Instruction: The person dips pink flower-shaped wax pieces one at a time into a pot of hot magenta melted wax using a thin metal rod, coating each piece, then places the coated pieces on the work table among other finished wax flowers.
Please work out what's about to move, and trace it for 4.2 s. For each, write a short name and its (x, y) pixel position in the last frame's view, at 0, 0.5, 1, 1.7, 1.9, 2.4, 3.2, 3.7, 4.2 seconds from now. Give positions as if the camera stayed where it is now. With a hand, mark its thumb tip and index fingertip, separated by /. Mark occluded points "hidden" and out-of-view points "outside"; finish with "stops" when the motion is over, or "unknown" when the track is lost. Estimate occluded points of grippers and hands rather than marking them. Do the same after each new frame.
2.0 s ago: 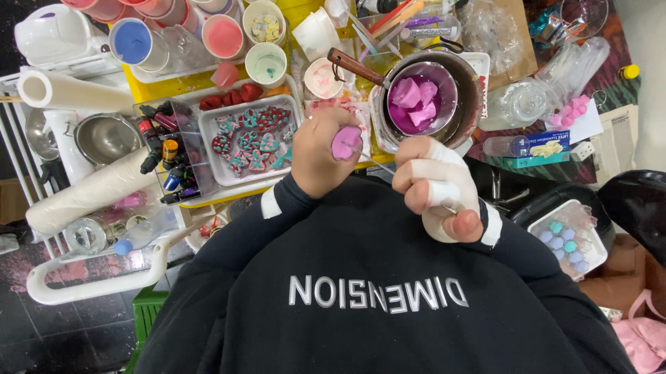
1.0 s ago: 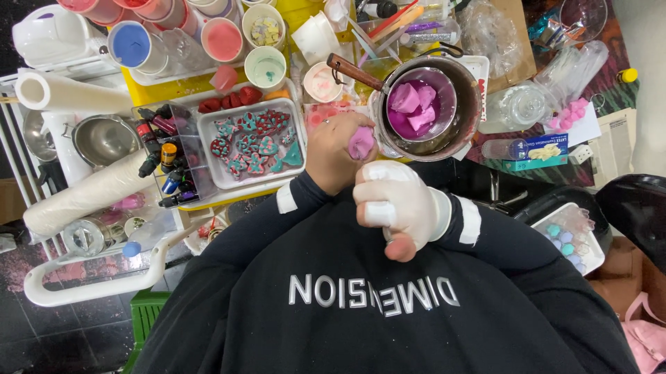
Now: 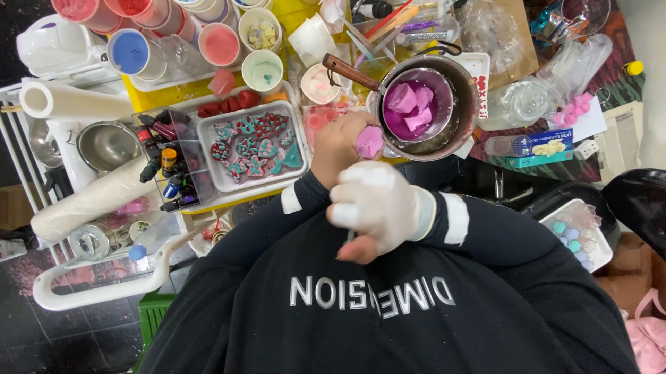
small clear cup of pink wax: (369, 142) (368, 148) (358, 153) (371, 144) (388, 131) (407, 91) (406, 85) (405, 82) (406, 89)
thin metal rod: (357, 199) (434, 142) (424, 121) (440, 100) (470, 87) (490, 47) (483, 46) (489, 93) (511, 79)
left hand: (378, 146)/(375, 125) (382, 155)/(380, 134) (373, 157)/(368, 137) (383, 153)/(381, 131) (398, 143)/(400, 117) (405, 88)/(413, 70) (397, 79)/(411, 60) (401, 89)/(408, 61) (404, 97)/(412, 70)
right hand: (338, 261)/(349, 217) (515, 112)/(460, 159) (513, 65)/(462, 124) (525, 39)/(477, 101) (568, 34)/(509, 93) outside/(520, 50) outside/(519, 40) (613, 90)/(524, 109) outside/(571, 88)

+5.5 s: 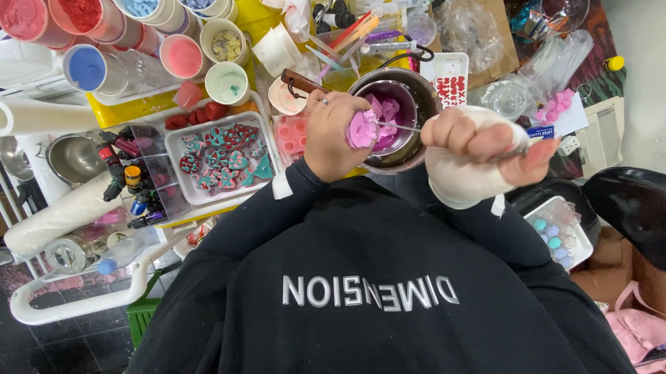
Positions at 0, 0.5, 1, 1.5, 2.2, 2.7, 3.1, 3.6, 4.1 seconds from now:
small clear cup of pink wax: (362, 129) (369, 125) (379, 133) (374, 125) (381, 127) (383, 126) (374, 121) (356, 111) (335, 105)
thin metal rod: (445, 135) (456, 109) (466, 119) (468, 130) (460, 113) (461, 98) (470, 108) (458, 110) (459, 127)
left hand: (373, 134)/(368, 110) (369, 131)/(374, 107) (384, 141)/(386, 114) (397, 130)/(373, 94) (390, 138)/(388, 110) (381, 140)/(389, 108) (376, 135)/(381, 102) (364, 121)/(362, 80) (344, 116)/(345, 72)
right hand: (559, 147)/(479, 160) (570, 93)/(493, 126) (575, 103)/(508, 137) (587, 142)/(507, 156) (557, 89)/(503, 116) (551, 62)/(503, 97) (573, 83)/(520, 110) (543, 94)/(501, 107) (535, 112)/(493, 122)

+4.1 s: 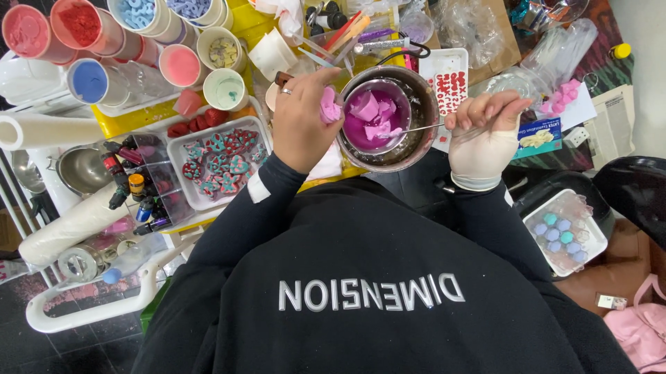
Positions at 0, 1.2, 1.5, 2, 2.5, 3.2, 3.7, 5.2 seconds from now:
small clear cup of pink wax: (330, 105) (326, 112) (326, 114) (320, 113) (321, 114) (318, 111) (316, 110) (368, 129)
thin metal rod: (456, 123) (451, 124) (453, 133) (466, 142) (467, 138) (490, 136) (459, 138) (494, 131)
left hand: (340, 115)/(337, 72) (337, 107)/(332, 79) (336, 108)/(330, 80) (337, 108)/(324, 78) (340, 114)/(325, 78) (334, 112)/(320, 75) (332, 112)/(313, 70) (393, 142)/(365, 85)
right hand: (532, 104)/(490, 116) (487, 112)/(495, 86) (494, 124)/(498, 108) (504, 140)/(506, 128) (512, 132)/(517, 120) (550, 130)/(549, 124) (510, 135)/(504, 121) (632, 158)/(543, 136)

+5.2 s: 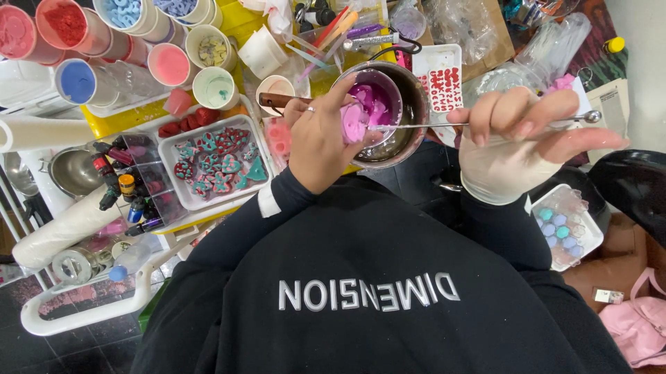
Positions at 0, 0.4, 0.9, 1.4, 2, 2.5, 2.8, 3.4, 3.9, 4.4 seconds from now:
small clear cup of pink wax: (353, 124) (371, 108) (368, 117) (369, 119) (367, 121) (361, 121) (361, 118) (362, 117) (366, 119) (374, 115)
thin metal rod: (477, 124) (471, 110) (453, 119) (441, 142) (417, 159) (398, 172) (388, 171) (374, 172) (407, 162) (442, 97)
left hand: (379, 137)/(348, 79) (367, 129)/(368, 76) (367, 118)/(378, 97) (370, 122)/(376, 99) (366, 126)/(376, 103) (356, 126)/(369, 104) (359, 116)/(368, 99) (359, 110)/(368, 98) (357, 112)/(371, 101) (365, 104)/(378, 101)
right hand: (611, 147)/(524, 127) (606, 110)/(505, 126) (572, 111)/(489, 143) (536, 149)/(472, 168) (481, 184)/(432, 189) (435, 209)/(412, 202) (413, 215)/(398, 202) (392, 230)/(380, 211) (457, 195)/(411, 188) (537, 57)/(474, 107)

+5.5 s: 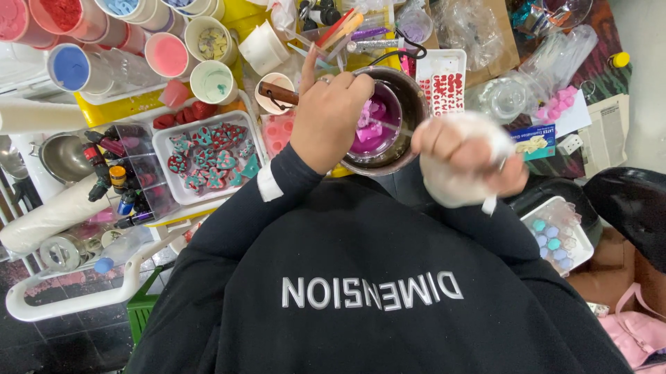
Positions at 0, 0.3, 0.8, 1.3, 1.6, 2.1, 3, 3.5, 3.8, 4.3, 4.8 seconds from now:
small clear cup of pink wax: (362, 114) (361, 118) (361, 121) (364, 123) (363, 120) (363, 117) (365, 116) (379, 125) (383, 128) (379, 125) (361, 119)
thin metal rod: (432, 140) (451, 137) (436, 145) (428, 158) (408, 158) (374, 178) (400, 176) (456, 151) (425, 178) (426, 179) (444, 142)
left hand: (354, 92)/(364, 91) (344, 105)/(366, 99) (344, 110)/(367, 105) (354, 121)/(373, 111) (350, 113)/(368, 105) (354, 107)/(369, 98) (356, 111)/(366, 93) (397, 129)/(390, 86) (386, 141)/(391, 99) (367, 129)/(375, 111) (354, 105)/(360, 95)
right hand: (532, 156)/(472, 171) (567, 144)/(498, 164) (522, 158)/(475, 173) (500, 181)/(463, 188) (470, 187)/(433, 189) (383, 233)/(387, 220) (444, 236)/(406, 214) (542, 168)/(496, 181) (484, 226)/(465, 217) (457, 227)/(441, 219) (526, 146)/(485, 165)

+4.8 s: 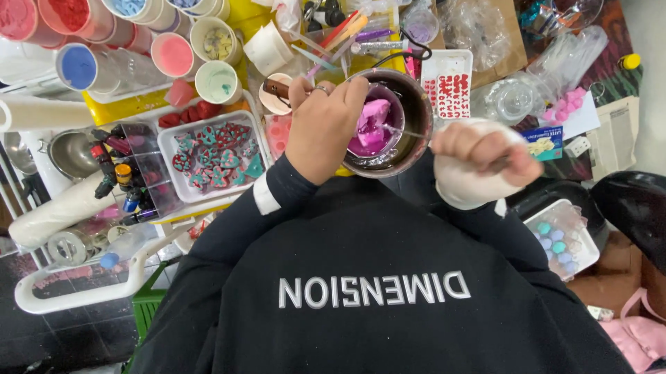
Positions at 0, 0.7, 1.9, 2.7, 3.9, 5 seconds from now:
small clear cup of pink wax: (359, 118) (348, 120) (346, 124) (344, 129) (348, 132) (349, 134)
thin metal rod: (442, 142) (432, 149) (380, 192) (360, 190) (436, 116) (445, 117)
left hand: (352, 104)/(359, 94) (348, 128)/(359, 102) (351, 127)/(352, 102) (357, 132)/(347, 104) (361, 147)/(354, 108) (353, 155)/(348, 90)
right hand: (525, 148)/(483, 166) (550, 158)/(492, 177) (423, 260)/(417, 249) (378, 243)/(378, 242) (532, 88)/(490, 128) (532, 95)/(505, 121)

